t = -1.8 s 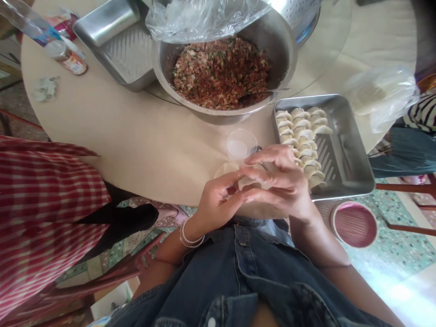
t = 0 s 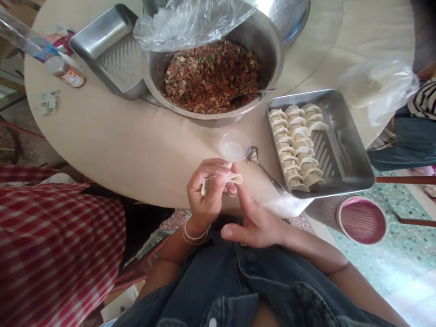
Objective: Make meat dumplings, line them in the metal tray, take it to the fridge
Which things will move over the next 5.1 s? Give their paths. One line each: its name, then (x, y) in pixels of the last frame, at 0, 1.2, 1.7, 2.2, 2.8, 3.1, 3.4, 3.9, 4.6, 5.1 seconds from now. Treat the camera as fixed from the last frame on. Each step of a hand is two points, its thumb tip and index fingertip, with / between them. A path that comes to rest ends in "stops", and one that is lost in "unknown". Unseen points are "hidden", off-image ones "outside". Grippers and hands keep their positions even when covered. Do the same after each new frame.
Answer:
folded dumpling: (222, 182) (231, 191) (239, 190) (234, 199) (227, 184) (227, 185) (234, 194) (369, 146) (319, 127) (318, 135)
round dumpling wrapper: (223, 175) (223, 175) (223, 175) (223, 175) (223, 175) (223, 175) (223, 175) (223, 175) (223, 175) (231, 180)
left hand: (219, 176)/(228, 177) (228, 162)/(256, 177) (232, 170)/(252, 173) (232, 172)/(256, 176) (225, 168)/(238, 168) (220, 169)/(238, 167) (227, 171)/(250, 174) (206, 177)/(211, 168) (214, 178)/(212, 167) (220, 176)/(222, 172)
right hand: (220, 236)/(236, 165) (237, 192)/(235, 178) (239, 221)/(227, 198) (243, 208)/(228, 196) (237, 190)/(232, 178) (239, 190)/(233, 182) (241, 196)/(231, 187) (375, 147)/(372, 140) (320, 131)/(316, 130) (262, 189)/(252, 179)

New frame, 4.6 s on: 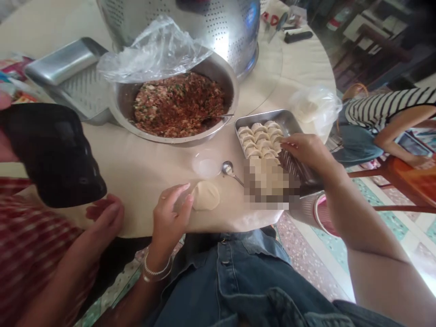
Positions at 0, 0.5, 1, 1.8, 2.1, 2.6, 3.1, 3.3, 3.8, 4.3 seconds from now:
round dumpling wrapper: (206, 195) (212, 196) (214, 200) (192, 200) stops
long metal filling spoon: (219, 117) (219, 117) (219, 117) (220, 118) (206, 113) (210, 101) (214, 104) (212, 97) (213, 100) (230, 105)
left hand: (192, 197)/(190, 186) (199, 194)/(201, 190) (206, 207)/(206, 205) (182, 201)/(192, 192) (174, 199)/(190, 195) (178, 200)/(195, 188) (179, 198)/(195, 188) (179, 197)/(195, 186) (179, 196)/(196, 186) (174, 197)/(194, 186)
right hand: (282, 144)/(279, 143) (238, 204)/(226, 195) (214, 201)/(210, 196) (232, 129)/(230, 111) (202, 114)/(200, 109) (202, 71)/(217, 94) (212, 65)/(219, 98) (215, 56)/(219, 87) (213, 62)/(219, 92) (244, 57)/(242, 83)

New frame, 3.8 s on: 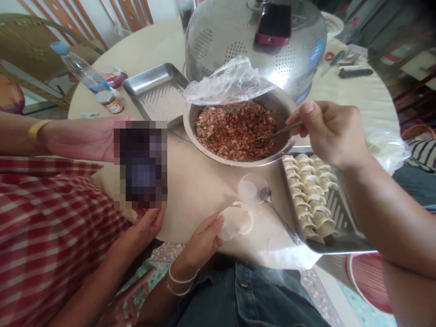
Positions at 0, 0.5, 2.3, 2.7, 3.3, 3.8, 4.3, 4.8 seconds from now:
round dumpling wrapper: (232, 222) (231, 223) (243, 218) (220, 211) (225, 209) (231, 203) (223, 207) (240, 214)
long metal filling spoon: (279, 132) (287, 135) (275, 143) (284, 145) stops
left hand: (227, 215)/(239, 207) (224, 215)/(239, 207) (226, 207)/(245, 198) (206, 203)/(219, 189) (211, 200)/(227, 187) (214, 195)/(232, 188) (205, 198)/(223, 183) (220, 200)/(245, 193)
right hand: (300, 106)/(287, 126) (317, 97)/(307, 118) (277, 146)/(277, 144) unknown

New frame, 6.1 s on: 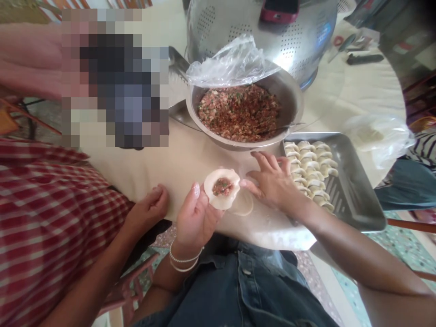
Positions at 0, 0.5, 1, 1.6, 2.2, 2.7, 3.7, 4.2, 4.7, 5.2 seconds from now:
round dumpling wrapper: (221, 188) (233, 190) (237, 191) (256, 205) (258, 203) (255, 205) (271, 195) (262, 190) (265, 202) (265, 208)
left hand: (198, 180)/(223, 167) (211, 182)/(241, 179) (214, 179)/(244, 170) (233, 184)/(265, 178) (234, 185)/(264, 177) (241, 193)/(268, 190) (246, 206)/(267, 187) (274, 230)/(255, 177) (271, 227)/(266, 187) (269, 224)/(273, 194)
right hand: (243, 179)/(249, 179) (229, 243)/(218, 196) (247, 245)/(234, 211) (261, 220)/(256, 226) (264, 221)/(262, 233) (265, 209)/(260, 206) (262, 197)/(275, 184) (264, 194)/(267, 184) (263, 203)/(263, 197) (272, 213)/(264, 207)

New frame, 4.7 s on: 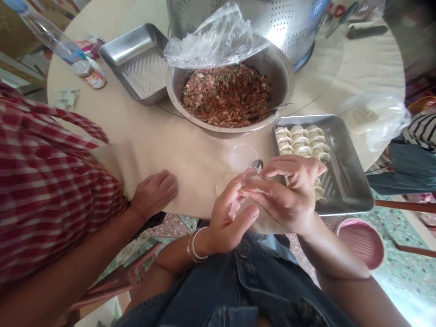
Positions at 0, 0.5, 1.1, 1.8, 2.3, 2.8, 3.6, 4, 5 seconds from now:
round dumpling wrapper: (249, 189) (249, 195) (245, 191) (243, 199) (233, 187) (241, 186) (256, 204) (262, 207) (325, 162)
left hand: (255, 213)/(249, 173) (254, 210)/(258, 180) (238, 196)/(245, 187) (245, 195)/(239, 182) (232, 184)/(241, 184) (236, 191)/(238, 170) (259, 188)/(275, 185) (257, 181)/(294, 193) (225, 186)/(225, 176)
right hand: (248, 190)/(247, 183) (254, 199)/(245, 193) (243, 241)/(262, 165) (234, 231)/(245, 179) (228, 237)/(250, 173) (248, 199)/(247, 173) (268, 206)/(267, 202) (272, 213)/(264, 206) (327, 160)/(317, 158)

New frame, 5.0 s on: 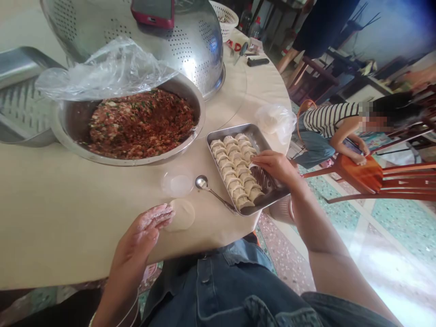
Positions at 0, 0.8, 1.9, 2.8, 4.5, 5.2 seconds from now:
round dumpling wrapper: (180, 214) (182, 215) (180, 233) (144, 221) (148, 208) (161, 197)
long metal filling spoon: (190, 134) (190, 134) (190, 134) (190, 134) (179, 122) hidden
left hand: (159, 223)/(163, 209) (173, 213)/(172, 205) (166, 233)/(172, 216) (118, 222)/(129, 206) (122, 208)/(140, 198) (130, 196)/(149, 187)
right hand: (255, 162)/(249, 162) (215, 221)/(206, 216) (190, 242)/(184, 243) (212, 169)/(207, 146) (177, 90)/(185, 107) unknown

